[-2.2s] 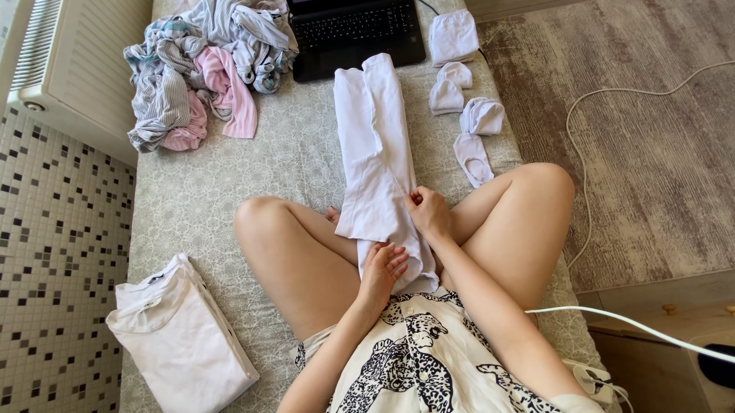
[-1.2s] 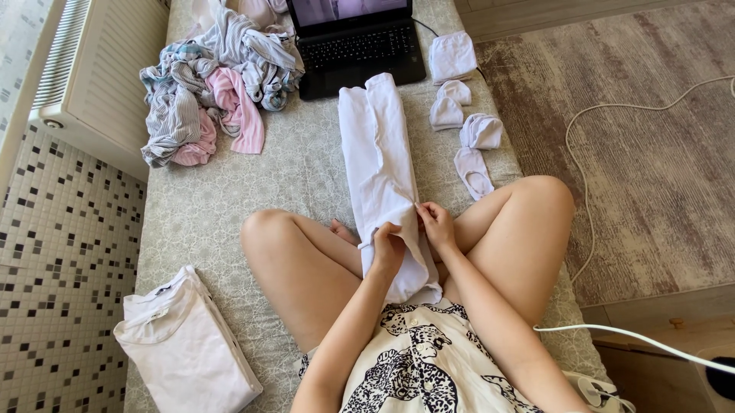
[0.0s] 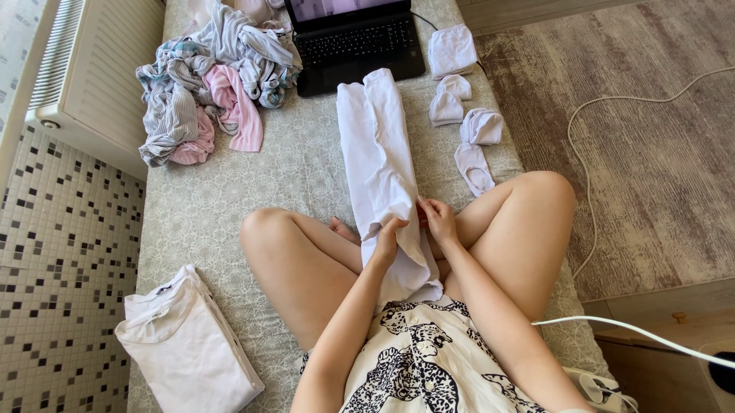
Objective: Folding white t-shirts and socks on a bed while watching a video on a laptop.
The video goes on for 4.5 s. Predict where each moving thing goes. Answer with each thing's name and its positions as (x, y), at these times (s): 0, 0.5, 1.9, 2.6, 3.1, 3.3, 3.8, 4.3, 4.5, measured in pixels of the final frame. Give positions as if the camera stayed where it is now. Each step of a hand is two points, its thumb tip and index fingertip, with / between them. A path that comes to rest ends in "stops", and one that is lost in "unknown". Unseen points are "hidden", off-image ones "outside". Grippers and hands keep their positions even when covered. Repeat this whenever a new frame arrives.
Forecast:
left hand: (401, 221)/(406, 216) (410, 234)/(415, 233) (364, 237)/(365, 225) (360, 241)/(361, 234) (349, 233)/(349, 224) (357, 220)/(348, 219) (360, 229)/(350, 218) stops
right hand: (422, 198)/(414, 205) (419, 200)/(415, 206) (414, 206)/(418, 203) (410, 235)/(425, 224) (408, 240)/(411, 236) (391, 194)/(396, 192) (373, 161)/(381, 151) (397, 178)/(398, 170) (416, 199)/(421, 195)

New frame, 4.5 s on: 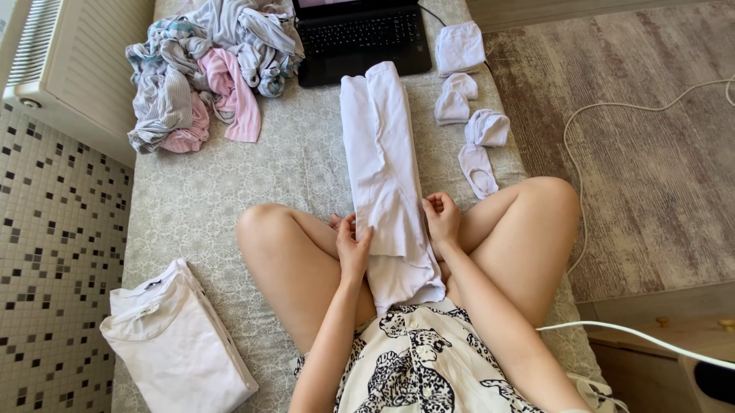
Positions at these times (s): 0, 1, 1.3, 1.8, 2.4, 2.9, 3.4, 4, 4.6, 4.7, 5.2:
left hand: (371, 227)/(359, 215) (381, 232)/(362, 211) (373, 229)/(356, 208) (372, 226)/(358, 207) (369, 220)/(353, 203) (372, 221)/(359, 203) (379, 226)/(361, 204) (370, 230)/(347, 211) (380, 226)/(370, 205) (385, 231)/(380, 208) (394, 250)/(399, 235)
right hand: (424, 199)/(428, 195) (417, 212)/(424, 214) (414, 244)/(428, 227) (411, 220)/(409, 209) (405, 234)/(403, 217) (401, 244)/(397, 234) (400, 213)/(396, 206) (382, 175)/(380, 171) (400, 207)/(387, 210) (408, 203)/(386, 209) (382, 211)/(389, 199)

